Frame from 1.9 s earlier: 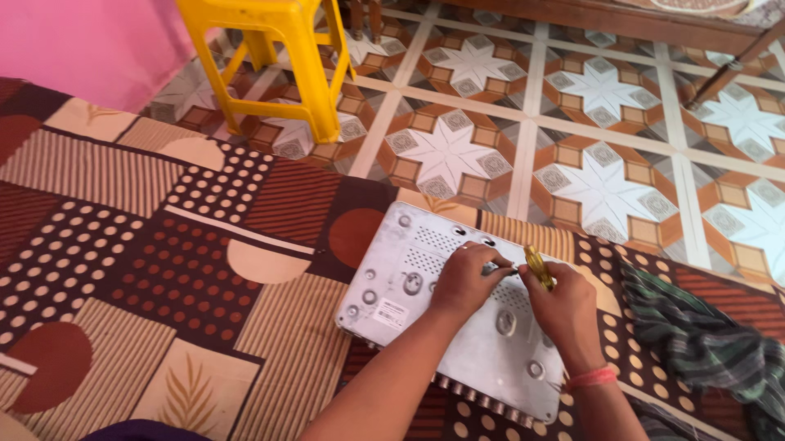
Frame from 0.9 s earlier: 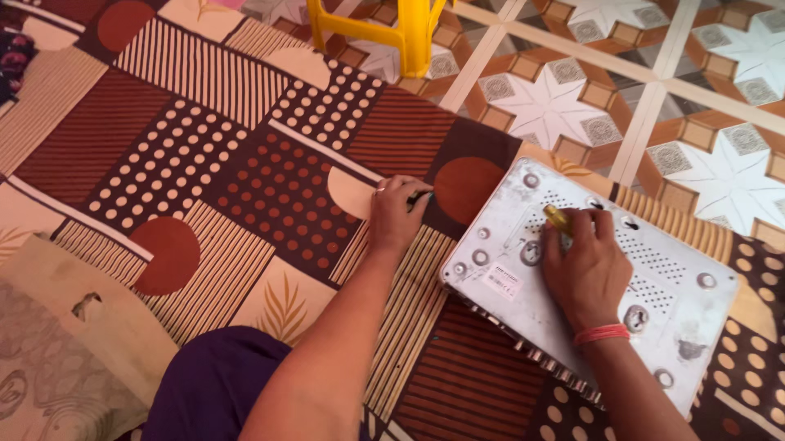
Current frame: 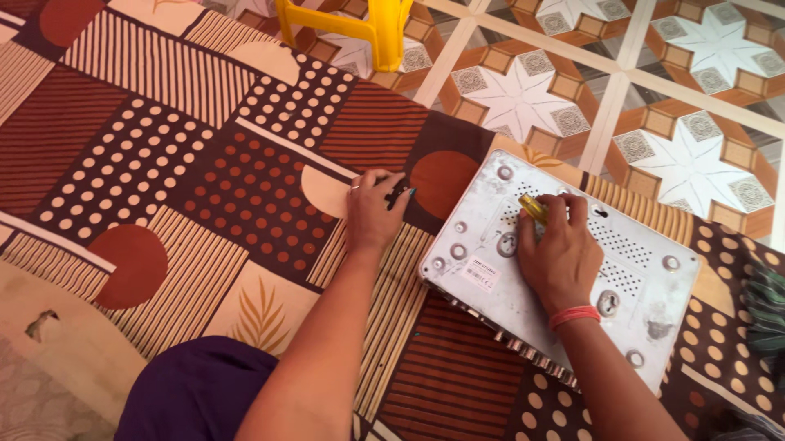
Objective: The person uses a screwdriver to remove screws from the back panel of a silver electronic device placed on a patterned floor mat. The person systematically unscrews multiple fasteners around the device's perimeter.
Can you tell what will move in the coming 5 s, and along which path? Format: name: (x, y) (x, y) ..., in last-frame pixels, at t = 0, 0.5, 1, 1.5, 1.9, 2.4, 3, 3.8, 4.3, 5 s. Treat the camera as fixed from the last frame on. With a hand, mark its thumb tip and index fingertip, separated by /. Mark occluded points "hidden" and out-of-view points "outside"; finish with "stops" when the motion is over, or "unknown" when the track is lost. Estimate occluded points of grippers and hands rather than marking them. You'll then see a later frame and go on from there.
yellow-handled screwdriver: (534, 208) (539, 215) (619, 276) outside (686, 224) (660, 217) (659, 213) (664, 206) stops
silver electronic device: (558, 272) (567, 281) (655, 341) (679, 340) stops
left hand: (409, 193)/(401, 176) (474, 203)/(474, 188) (554, 257)/(544, 237) (586, 241)/(584, 198) (580, 234)/(576, 193) (575, 234)/(553, 201) (584, 232)/(579, 202) (590, 230)/(562, 198) stops
right hand: (524, 212)/(541, 203) (532, 217)/(552, 196) (607, 274)/(630, 251) outside/(745, 234) (709, 212)/(668, 216) (643, 214)/(648, 207) (636, 209)/(640, 202) (640, 202)/(640, 198) stops

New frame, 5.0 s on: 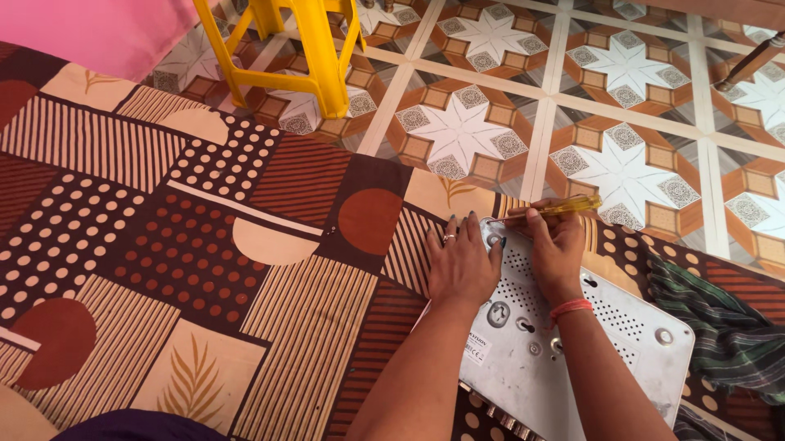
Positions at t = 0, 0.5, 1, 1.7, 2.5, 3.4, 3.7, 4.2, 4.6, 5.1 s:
yellow-handled screwdriver: (552, 209) (538, 195) (527, 187) (524, 182) (525, 184) (534, 192) (540, 195) (534, 193) (534, 194) (514, 180)
left hand: (499, 242)/(470, 214) (499, 242)/(470, 214) (499, 243)/(470, 214) (495, 250)/(473, 215) (495, 243)/(488, 213) (496, 241)/(487, 215) (496, 243)/(474, 215) stops
right hand: (532, 210)/(535, 205) (517, 200)/(526, 196) (507, 194)/(513, 195) (502, 202)/(513, 191) (506, 202)/(511, 190) (517, 193)/(507, 201) (516, 194)/(513, 190) (511, 196)/(521, 196) (515, 197)/(517, 198) (494, 191)/(501, 190)

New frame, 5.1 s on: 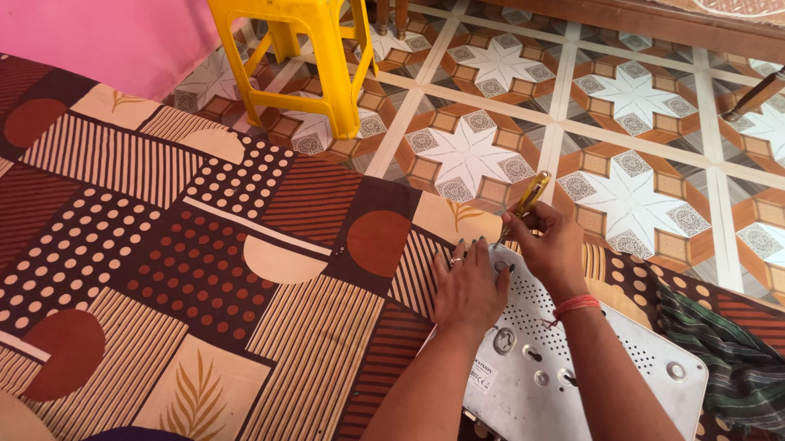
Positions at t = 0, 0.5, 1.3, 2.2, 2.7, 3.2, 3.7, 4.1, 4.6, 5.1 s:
yellow-handled screwdriver: (525, 205) (528, 206) (516, 208) (511, 211) (528, 209) (529, 204) (542, 210) (535, 207) (524, 209) (522, 212)
right hand: (505, 216)/(511, 214) (509, 222)/(508, 216) (501, 224)/(508, 222) (496, 220)/(502, 220) (515, 220)/(508, 219) (512, 214)/(508, 207) (521, 219)/(560, 171) (522, 210)/(546, 175) (556, 160)/(535, 195) (541, 172)/(543, 205)

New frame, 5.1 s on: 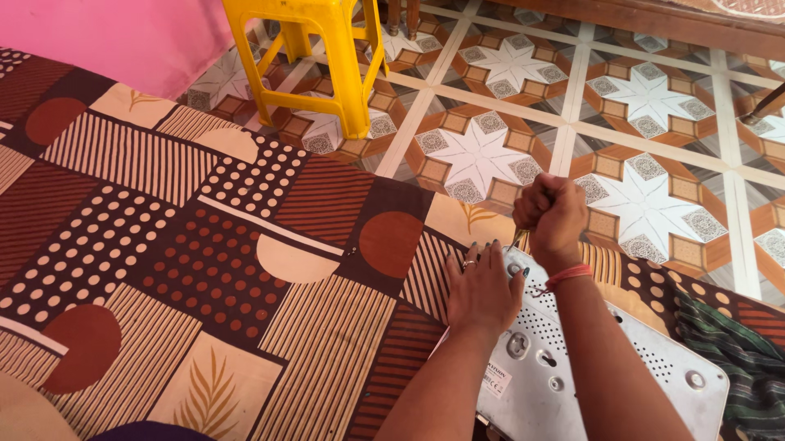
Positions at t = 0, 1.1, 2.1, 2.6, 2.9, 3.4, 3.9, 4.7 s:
yellow-handled screwdriver: (531, 213) (544, 216) (556, 224) (560, 226) (541, 216) (563, 229) (541, 213) (533, 210)
right hand: (551, 173)/(552, 207) (567, 179)/(553, 201) (595, 192)/(570, 213) (609, 195)/(569, 222) (576, 180)/(552, 210) (608, 204)/(588, 220) (564, 171)/(555, 205) (556, 163)/(548, 200)

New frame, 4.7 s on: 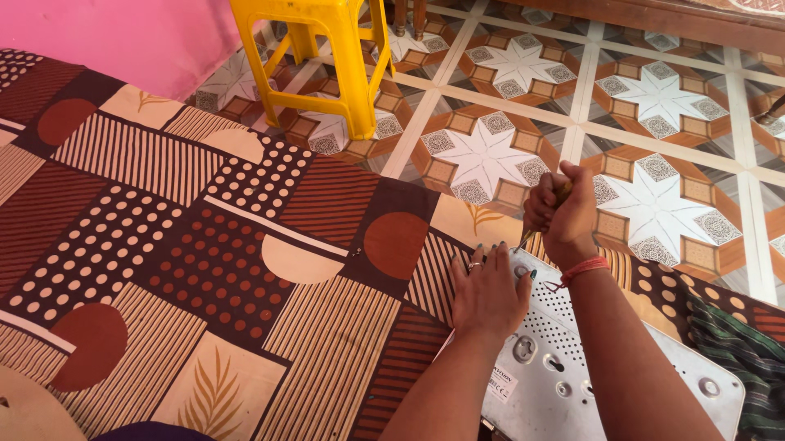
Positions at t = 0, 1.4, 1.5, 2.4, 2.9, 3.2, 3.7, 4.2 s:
yellow-handled screwdriver: (543, 212) (563, 225) (568, 225) (577, 236) (576, 236) (574, 237) (575, 234) (540, 211)
right hand: (567, 164)/(559, 202) (586, 226)/(587, 219) (590, 225)/(583, 219) (582, 222)/(588, 231) (585, 222)/(589, 229) (580, 221)/(587, 228) (580, 220)/(585, 223) (525, 207)/(526, 205)

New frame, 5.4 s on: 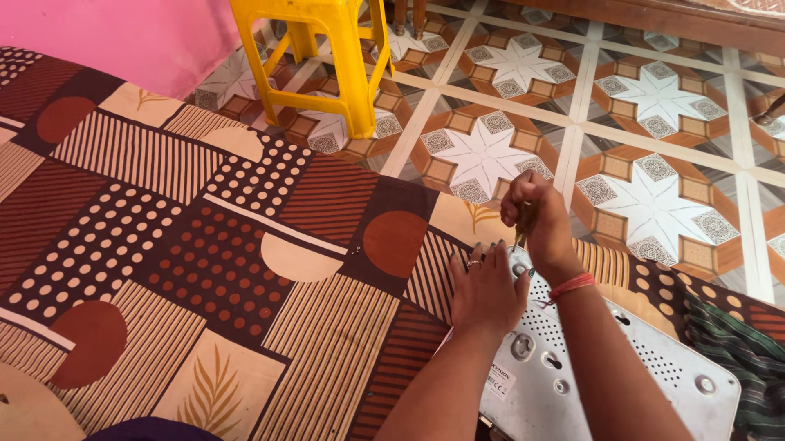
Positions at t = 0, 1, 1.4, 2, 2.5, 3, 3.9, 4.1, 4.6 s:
yellow-handled screwdriver: (525, 214) (537, 212) (536, 210) (575, 223) (576, 231) (558, 217) (554, 214) (557, 223) (562, 218)
right hand: (530, 183)/(519, 199) (551, 165)/(555, 201) (555, 170)/(545, 196) (619, 186)/(594, 216) (556, 221)/(560, 230) (534, 225)/(542, 228) (534, 228)/(540, 218) (533, 236)/(539, 226) (539, 232)/(542, 220)

